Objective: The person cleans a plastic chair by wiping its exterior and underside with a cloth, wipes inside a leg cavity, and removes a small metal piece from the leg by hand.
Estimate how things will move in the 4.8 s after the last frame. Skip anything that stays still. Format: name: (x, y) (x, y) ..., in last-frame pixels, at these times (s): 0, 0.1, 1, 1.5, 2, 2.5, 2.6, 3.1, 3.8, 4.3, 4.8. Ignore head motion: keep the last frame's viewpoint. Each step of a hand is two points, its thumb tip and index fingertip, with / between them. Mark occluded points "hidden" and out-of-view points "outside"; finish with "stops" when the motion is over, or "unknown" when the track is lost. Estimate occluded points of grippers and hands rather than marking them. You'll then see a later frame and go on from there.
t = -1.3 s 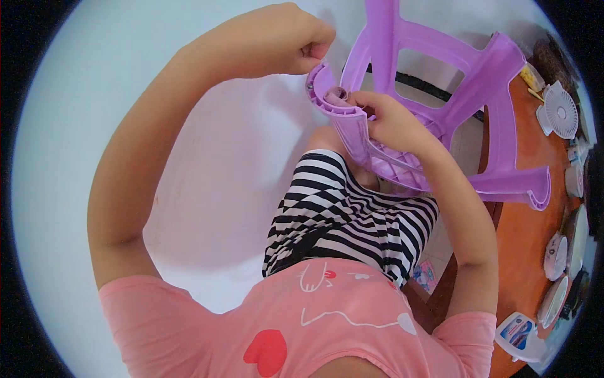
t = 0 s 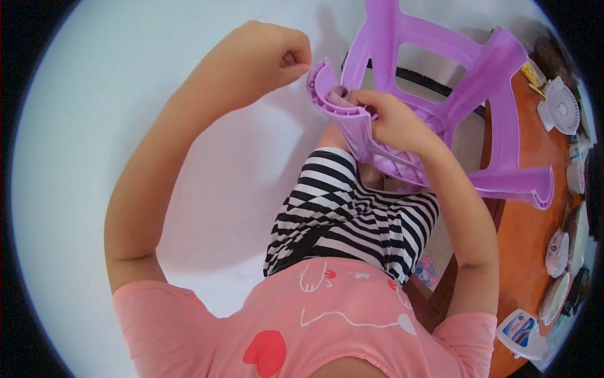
purple plastic stool: (427, 125) (428, 126) (427, 124) (428, 122) (422, 118) (391, 115) (386, 108) (402, 97) (412, 92) (407, 85) (404, 83)
pink cloth: (339, 96) (342, 96) (341, 103) (343, 100) (347, 100) (384, 114) (382, 114) (372, 112) (360, 110) stops
small metal piece: hidden hidden (313, 95) (315, 91) hidden hidden hidden hidden (326, 75) (297, 44) (288, 48)
left hand: (299, 68)/(295, 62) (300, 77)/(299, 69) (304, 103)/(310, 86) (302, 93)/(302, 81) (309, 78)/(311, 72) (351, 43)/(353, 36) (328, 42)/(331, 37) (310, 85)/(316, 77) (321, 72)/(319, 73) (287, 33)/(297, 38) (269, 43)/(293, 43)
right hand: (358, 124)/(347, 112) (358, 125)/(347, 114) (357, 127)/(349, 117) (358, 124)/(352, 115) (360, 127)/(352, 117) (369, 138)/(356, 123) (366, 127)/(353, 113) (371, 124)/(359, 110) stops

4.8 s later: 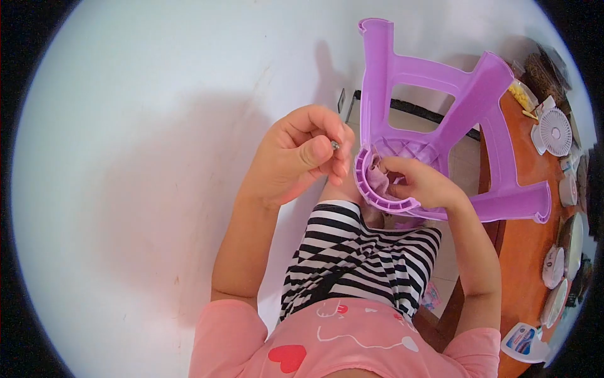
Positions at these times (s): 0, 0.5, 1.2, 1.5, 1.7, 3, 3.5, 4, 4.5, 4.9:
purple plastic stool: (421, 147) (429, 148) (443, 139) (424, 131) (423, 138) (421, 155) (429, 155) (422, 159) (423, 155) (417, 157)
pink cloth: (378, 178) (376, 170) (389, 103) (528, 212) (567, 250) (359, 22) (371, 136) (370, 43) (369, 119) (375, 74)
left hand: (316, 142)/(336, 135) (396, 246)/(395, 243) (333, 88)/(300, 64) (355, 136)/(305, 98) (343, 122)/(324, 88) (357, 75)/(363, 60) (365, 77)/(367, 69) (369, 59)/(370, 61) (368, 56)/(369, 60) (367, 55)/(364, 56)
right hand: (389, 190)/(378, 178) (385, 183)/(377, 171) (383, 110)/(391, 98) (536, 249)/(558, 231) (573, 247)/(584, 250) (362, 47)/(360, 35) (372, 147)/(366, 139) (368, 67)/(370, 57) (366, 125)/(366, 117) (373, 92)/(371, 86)

